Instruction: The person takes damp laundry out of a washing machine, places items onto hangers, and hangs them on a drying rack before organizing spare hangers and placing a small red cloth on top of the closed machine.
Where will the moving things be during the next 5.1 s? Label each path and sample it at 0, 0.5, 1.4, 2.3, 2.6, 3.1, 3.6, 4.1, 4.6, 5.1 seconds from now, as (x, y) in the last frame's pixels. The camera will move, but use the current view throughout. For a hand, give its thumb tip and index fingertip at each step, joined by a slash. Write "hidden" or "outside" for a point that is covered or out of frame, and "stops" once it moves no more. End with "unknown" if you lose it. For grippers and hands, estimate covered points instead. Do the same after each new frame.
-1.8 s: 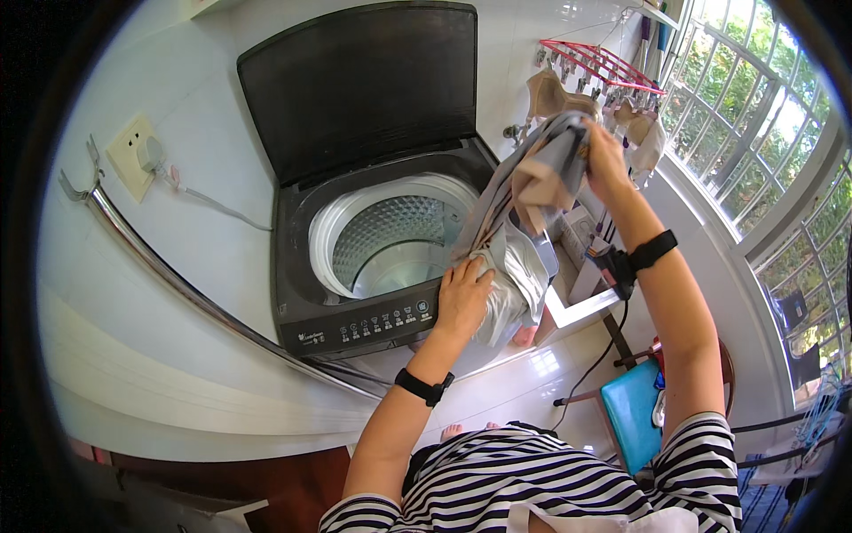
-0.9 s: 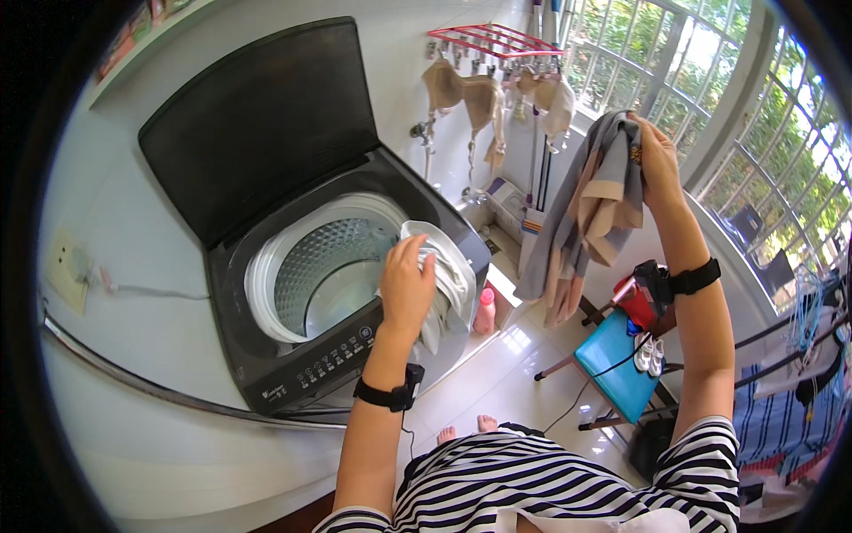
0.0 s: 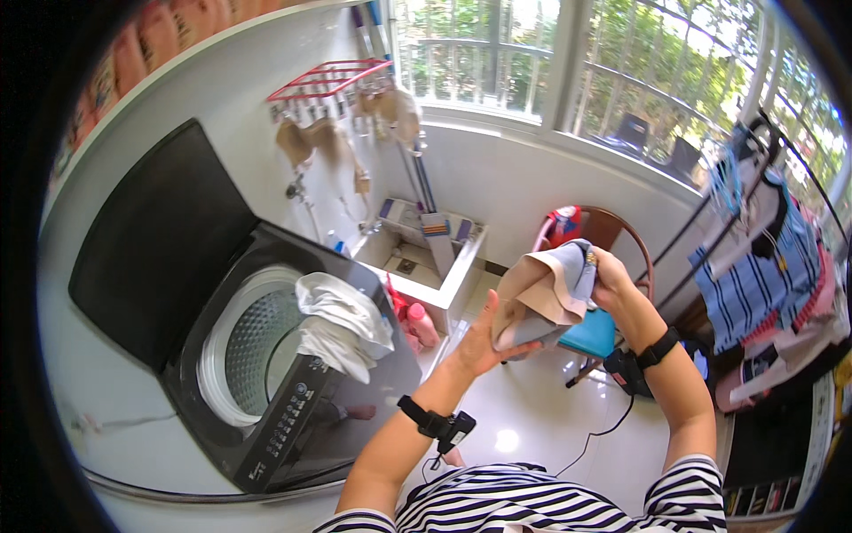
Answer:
grey and beige underwear: (543, 296) (624, 341) (697, 368) (722, 384) (724, 363) (713, 324) (692, 263) (673, 240) (661, 236) (660, 237)
left hand: (492, 292)/(528, 294) (618, 307)/(624, 310) (682, 322)/(685, 314) (724, 341)/(720, 337) (738, 309)/(737, 310) (718, 265)/(720, 266) (708, 229)/(713, 230) (689, 207)/(695, 208) (678, 205)/(687, 206) (678, 209)/(685, 210)
right hand: (581, 244)/(572, 245) (658, 318)/(641, 320) (742, 374)/(737, 367) (772, 352)/(769, 344) (764, 363)/(761, 358) (758, 333)/(751, 327) (736, 291)/(733, 286) (722, 195)/(727, 191) (729, 180)/(735, 168) (729, 208)/(734, 197)

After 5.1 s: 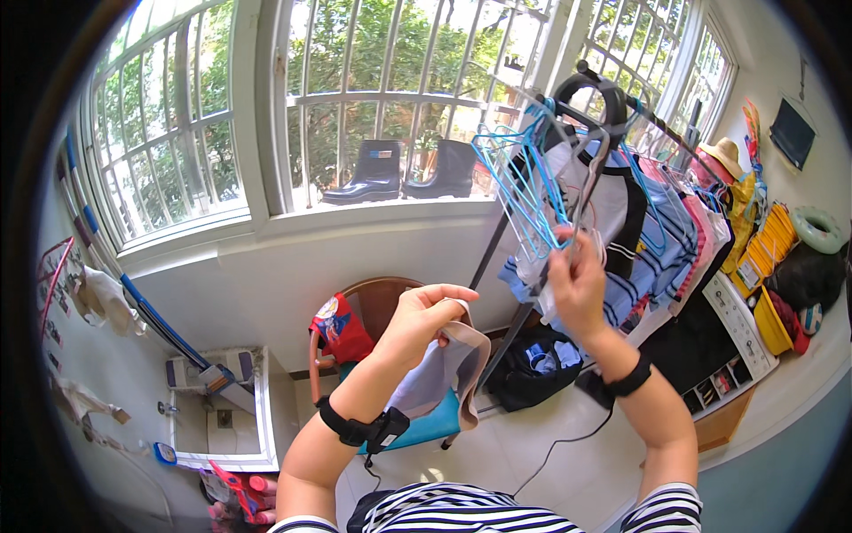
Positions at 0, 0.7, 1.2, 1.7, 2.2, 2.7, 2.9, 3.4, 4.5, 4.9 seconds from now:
grey and beige underwear: (446, 373) (532, 418) (586, 429) (629, 421) (604, 426) (596, 423) (602, 418) (614, 425) (679, 463) (693, 434)
grey wire hanger: (552, 167) (705, 363) (732, 406) (688, 401) (666, 398) (661, 423) (652, 426) (651, 414) (719, 439) (735, 410)
left hand: (460, 307)/(474, 298) (559, 371)/(560, 364) (607, 382)/(599, 374) (635, 359)/(629, 347) (613, 351)/(609, 332) (541, 357)/(549, 350) (540, 345)/(545, 339) (567, 351)/(571, 349) (690, 423)/(693, 416) (711, 392)/(710, 388)
right hand: (554, 255)/(559, 232) (724, 370)/(708, 353) (722, 425)/(713, 405) (675, 435)/(665, 423) (660, 431)/(644, 423) (655, 437)/(652, 419) (655, 434)/(646, 421) (655, 421)/(646, 413) (708, 440)/(703, 421) (717, 456)/(713, 447)

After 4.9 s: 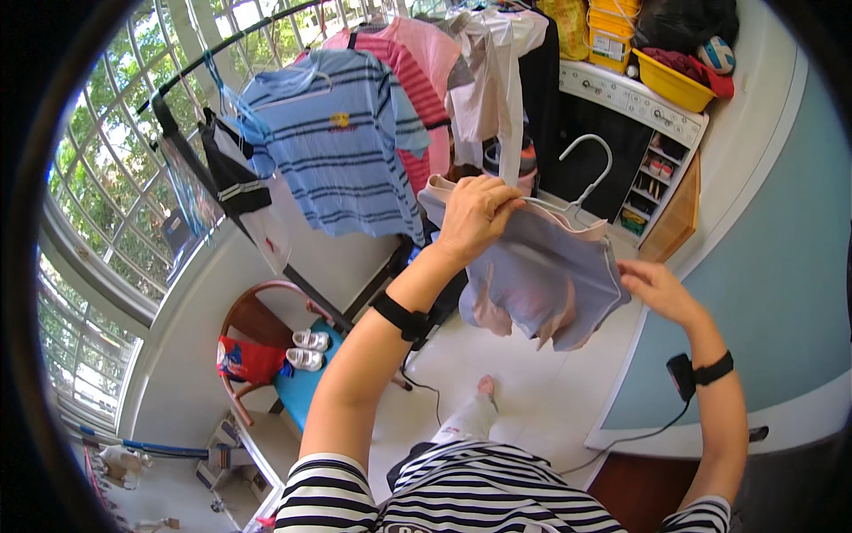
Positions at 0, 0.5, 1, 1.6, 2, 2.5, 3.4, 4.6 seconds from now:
grey and beige underwear: (539, 273) (579, 177) (564, 101) (532, 42) (487, 32) (441, 42) (446, 48) hidden
grey wire hanger: (559, 211) (573, 103) (547, 39) outside outside outside (423, 3) hidden
left hand: (519, 203)/(516, 198) (547, 113)/(541, 114) (514, 62)/(499, 49) (459, 78)/(433, 64) (463, 89)/(430, 78) (471, 86)/(437, 69) unknown
right hand: (625, 282)/(617, 268) (646, 194)/(645, 185) (613, 98)/(609, 101) (558, 29)/(551, 34) (499, 1)/(495, 6) (442, 12)/(440, 16) (470, 35)/(463, 28) (226, 363)/(198, 375)

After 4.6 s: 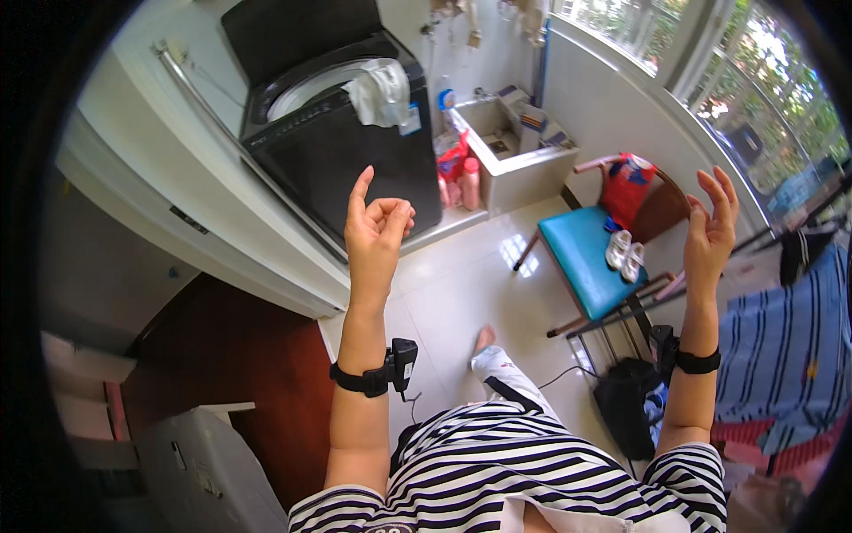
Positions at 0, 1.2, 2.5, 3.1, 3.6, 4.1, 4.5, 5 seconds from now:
white underwear: (379, 93) (379, 93) (479, 22) (647, 201) (704, 233) (696, 222) (690, 211) (681, 189)
left hand: (406, 203)/(374, 171) (349, 86)/(346, 79) (503, 137)/(530, 123) (568, 189)/(571, 191) (640, 163)/(644, 163) (641, 149)/(645, 151) (663, 151)/(658, 139) (667, 157)/(670, 147)
right hand: (702, 210)/(702, 175) (400, 144)/(404, 138) (563, 107)/(573, 111) (722, 294)/(724, 297) (758, 342)/(762, 342) (753, 353)/(755, 356) (730, 364)/(730, 369) (701, 341)/(703, 353)

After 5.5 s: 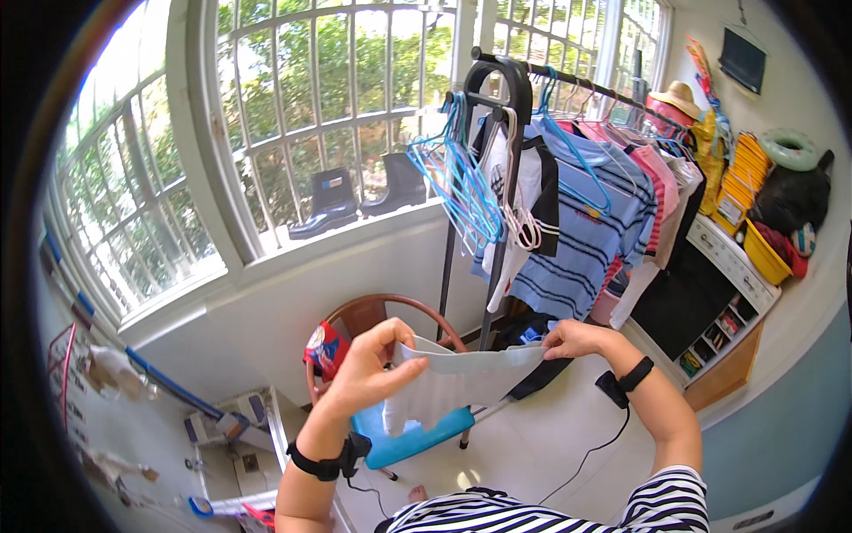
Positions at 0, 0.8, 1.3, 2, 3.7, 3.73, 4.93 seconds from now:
white underwear: (453, 380) (484, 383) (505, 372) (513, 410) (645, 446) (646, 444) (683, 403)
blue wire hanger: (570, 160) (570, 160) (550, 151) (616, 225) (661, 423) (662, 423) (698, 351)
left hand: (423, 363)/(408, 352) (465, 359)/(452, 344) (473, 369)/(465, 358) (488, 399)/(480, 387) (567, 442)/(561, 436) (569, 441)/(564, 435) (665, 363)/(661, 358)
right hand: (546, 359)/(547, 353) (586, 161)/(579, 162) (563, 133)/(550, 133) (634, 265)/(631, 270) (688, 423)/(678, 416) (688, 422)/(679, 416) (722, 389)/(716, 380)

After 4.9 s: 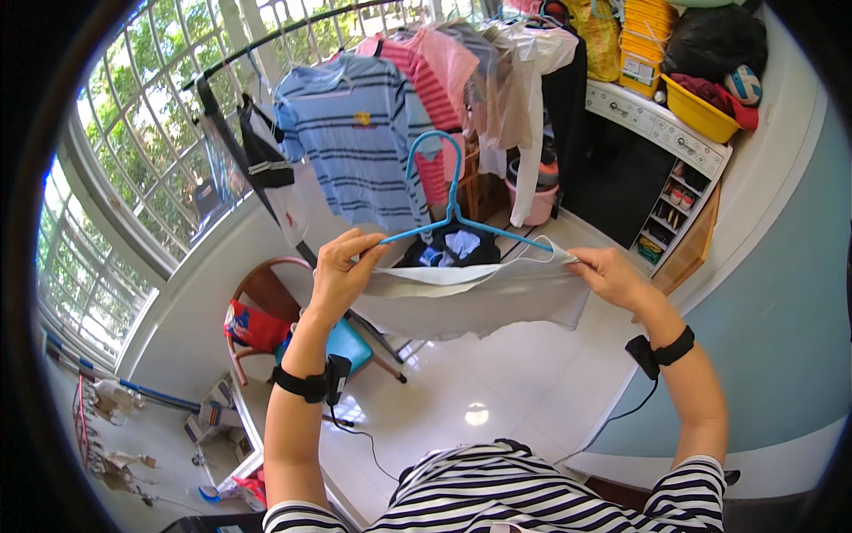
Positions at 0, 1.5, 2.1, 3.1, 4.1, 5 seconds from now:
white underwear: (466, 296) (624, 123) (577, 55) (535, 50) (545, 43) (545, 43)
blue wire hanger: (455, 220) (600, 47) (562, 12) (513, 15) (507, 12) (507, 12)
blue striped shirt: (357, 144) (357, 144) (357, 144) (357, 144) (357, 144) (333, 143)
long white garment: (528, 120) (528, 120) (507, 99) (506, 99) (515, 115) (515, 115)
left hand: (384, 247)/(383, 242) (544, 52)/(535, 41) (511, 28)/(502, 30) (497, 32)/(487, 30) (469, 25)/(460, 6) (309, 107)/(295, 94)
right hand: (573, 269)/(560, 256) (664, 88)/(668, 94) (595, 27)/(598, 33) (539, 28)/(541, 32) (519, 20)/(511, 11) (433, 49)/(422, 47)

